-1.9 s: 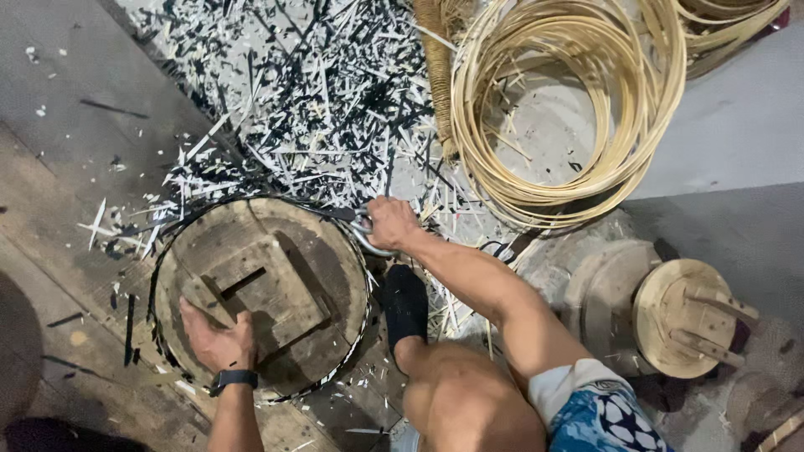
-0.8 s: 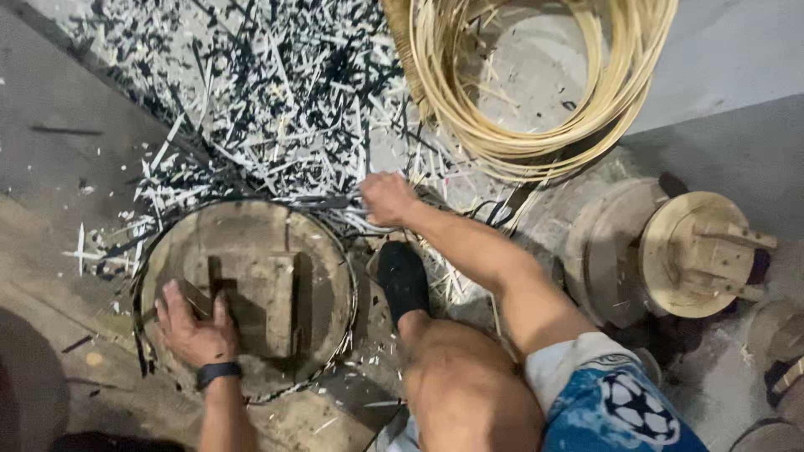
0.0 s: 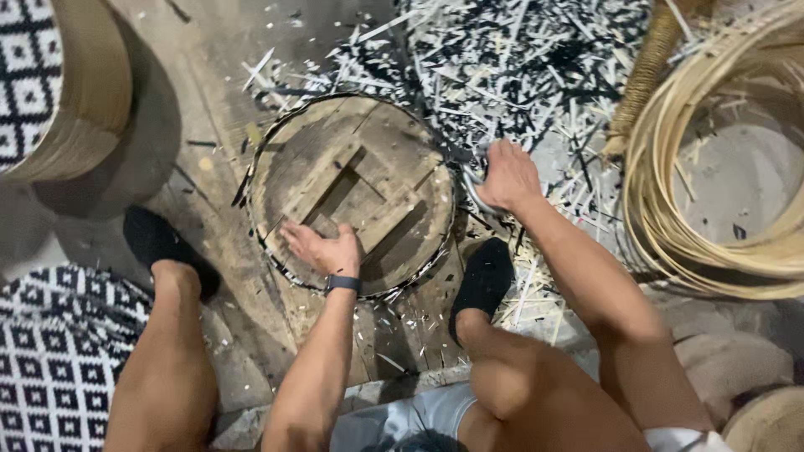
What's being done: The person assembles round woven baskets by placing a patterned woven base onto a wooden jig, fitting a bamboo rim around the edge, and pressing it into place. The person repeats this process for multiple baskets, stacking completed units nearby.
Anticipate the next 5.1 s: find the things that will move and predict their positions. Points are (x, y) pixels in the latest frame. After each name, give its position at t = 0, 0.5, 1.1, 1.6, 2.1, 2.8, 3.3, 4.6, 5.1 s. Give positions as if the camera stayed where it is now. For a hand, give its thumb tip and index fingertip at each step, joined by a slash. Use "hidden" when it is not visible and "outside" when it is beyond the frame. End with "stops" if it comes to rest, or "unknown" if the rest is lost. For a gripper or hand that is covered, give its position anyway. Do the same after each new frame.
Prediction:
large metal scissors: (472, 169) (468, 174) (470, 153) (476, 156) (460, 136) (471, 137) (484, 151) (453, 125) (484, 166)
round wooden jig: (350, 196) (355, 198) (357, 202) (361, 207) (366, 207) (366, 210) (360, 217) (365, 214) (354, 214)
black-and-white woven basket with bamboo rim: (350, 196) (355, 198) (357, 202) (361, 207) (366, 207) (366, 210) (360, 217) (365, 214) (354, 214)
left hand: (342, 227)/(285, 222) (341, 226)/(291, 204) (342, 226)/(295, 198) (342, 226)/(304, 191) (347, 229)/(311, 188) (346, 223)/(319, 178) (345, 214)/(319, 175) (351, 239)/(297, 216) (335, 223)/(303, 176)
right hand: (471, 174)/(491, 153) (467, 178)/(481, 156) (487, 161)/(498, 163) (489, 161)/(498, 161) (473, 135)/(489, 136) (477, 146)/(498, 134) (495, 156)/(507, 154) (462, 137)/(476, 108) (483, 168)/(500, 159)

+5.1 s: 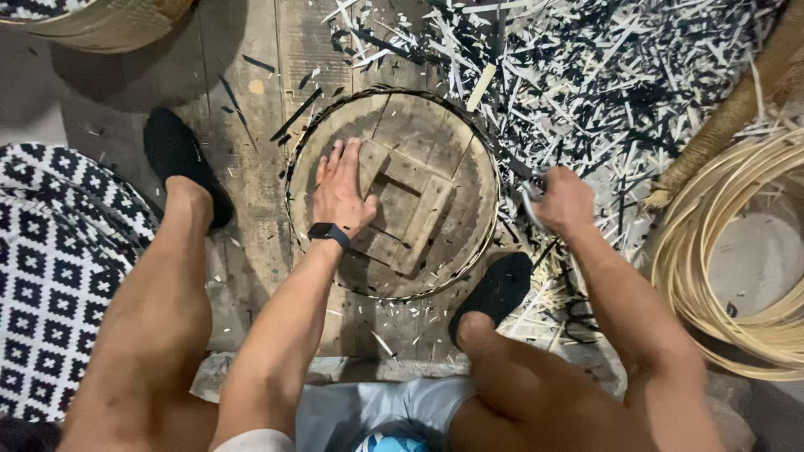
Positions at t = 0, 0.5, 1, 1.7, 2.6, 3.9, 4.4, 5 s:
large metal scissors: (529, 182) (507, 140) (518, 191) (516, 153) (511, 137) (525, 161) (520, 155) (568, 141)
left hand: (367, 197)/(352, 138) (371, 197)/(357, 138) (364, 184)/(297, 175) (367, 207)/(314, 176) (361, 194)/(324, 144) (374, 206)/(311, 171) (369, 206)/(314, 176) (373, 207)/(328, 163)
right hand: (529, 184)/(546, 180) (508, 153)/(530, 137) (515, 195)/(533, 183) (524, 168)/(532, 167) (511, 152)/(527, 142) (529, 166)/(542, 158) (524, 159)/(541, 155) (562, 156)/(570, 149)

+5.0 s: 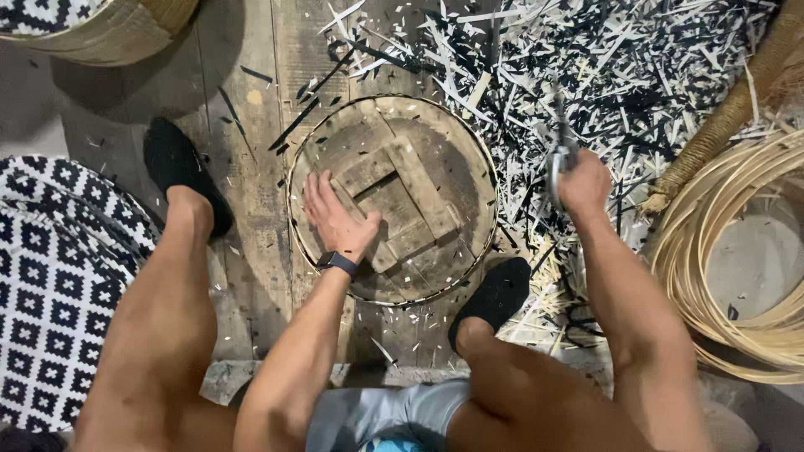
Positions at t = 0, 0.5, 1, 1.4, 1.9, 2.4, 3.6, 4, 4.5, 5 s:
large metal scissors: (559, 148) (558, 189) stops
round wooden jig: (392, 200) (393, 204) (394, 208) (387, 208) (392, 208) (396, 190) (411, 166) (441, 155) (539, 191) (523, 287)
black-and-white woven basket with bamboo rim: (392, 200) (395, 203) (398, 206) (392, 207) (393, 208) (396, 191) (411, 169) (426, 144) (544, 205) (417, 168)
left hand: (369, 213)/(325, 171) (466, 125)/(456, 108) (462, 136)/(442, 112) (342, 119)/(326, 112) (326, 129)/(315, 122) (297, 220)/(292, 238) (338, 237)/(338, 242) (342, 268)/(299, 199) (452, 207)/(433, 168) (276, 144)/(252, 109)
right hand: (553, 163)/(561, 156) (489, 202)/(499, 189) (485, 193)/(490, 195) (556, 189)/(563, 177) (484, 234)/(495, 220) (485, 228)/(489, 221) (370, 214)/(392, 167) (421, 209)/(430, 169) (521, 223)/(497, 192) (549, 241)/(516, 213)

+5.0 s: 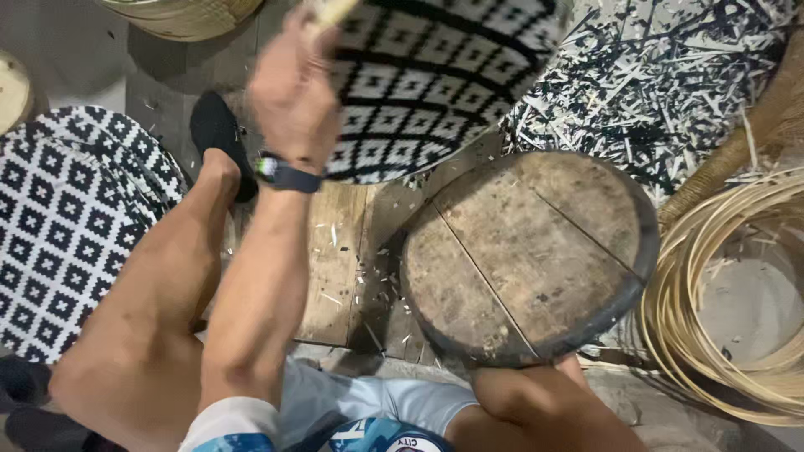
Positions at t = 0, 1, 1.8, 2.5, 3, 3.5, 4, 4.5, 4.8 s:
large metal scissors: (579, 200) (579, 200) (579, 200) (575, 204) (571, 208) (555, 156) (550, 149) (601, 138) (594, 203)
round wooden jig: (528, 257) hidden hidden hidden (469, 67) stops
black-and-white woven basket with bamboo rim: (427, 75) (443, 156) (447, 166) (453, 176) (433, 203) (443, 208) (436, 201) (438, 190) (464, 159)
left hand: (324, 32)/(312, 10) (323, 91)/(334, 107) (344, 89)/(349, 90) (352, 126)/(347, 94) (385, 95)/(397, 93) (396, 87)/(408, 82) (402, 83)/(405, 93) (376, 91)/(391, 73) (350, 131)/(351, 111)
right hand: (552, 205)/(525, 183) (531, 228)/(532, 216) (540, 241)/(530, 237) (572, 212)/(580, 212) (565, 229)/(573, 223) (575, 180)/(601, 166) (562, 158)/(589, 148) (585, 149)/(600, 157) (584, 213)/(604, 216)

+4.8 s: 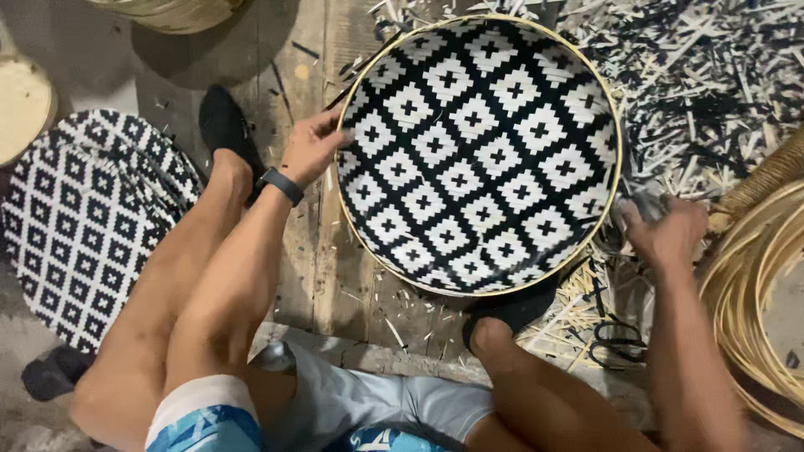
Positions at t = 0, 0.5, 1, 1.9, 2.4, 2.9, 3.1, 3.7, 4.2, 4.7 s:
black-and-white woven basket with bamboo rim: (479, 156) (476, 158) (480, 151) (470, 138) (466, 60) outside outside outside outside outside
left hand: (349, 132)/(351, 109) (346, 102)/(354, 113) (366, 100)/(345, 73) (437, 225)/(464, 182) (360, 191)/(386, 174) outside outside outside outside (201, 271)/(140, 245)
right hand: (621, 209)/(645, 210) (589, 194)/(592, 190) (601, 204)/(580, 217) (603, 227)/(577, 222) (544, 249)/(540, 251) (538, 254)/(539, 249) (540, 249)/(539, 248) (539, 244)/(537, 242) (541, 242)/(541, 239) (527, 209)/(506, 228)

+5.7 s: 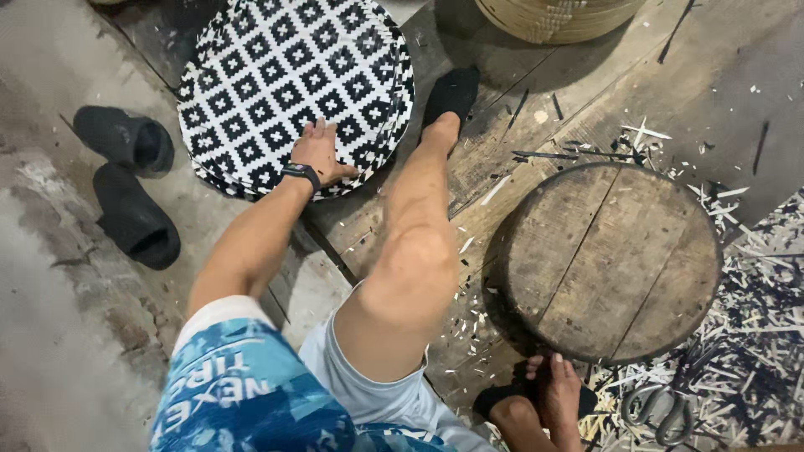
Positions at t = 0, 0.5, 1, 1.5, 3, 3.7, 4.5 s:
round black-and-white woven mat: (291, 90) (300, 86) (270, 48) (650, 272) (600, 254) (673, 298) (673, 298)
left hand: (360, 171)/(333, 128) (355, 161)/(344, 131) (346, 2)/(344, 10) (510, 278)/(543, 282) (500, 310)/(495, 305) (617, 325)/(599, 329) (585, 282)/(567, 326)
right hand: (558, 354)/(542, 357) (563, 353)/(544, 356) (592, 363)/(574, 360) (689, 376)/(683, 369) outside outside (598, 321)/(667, 328)

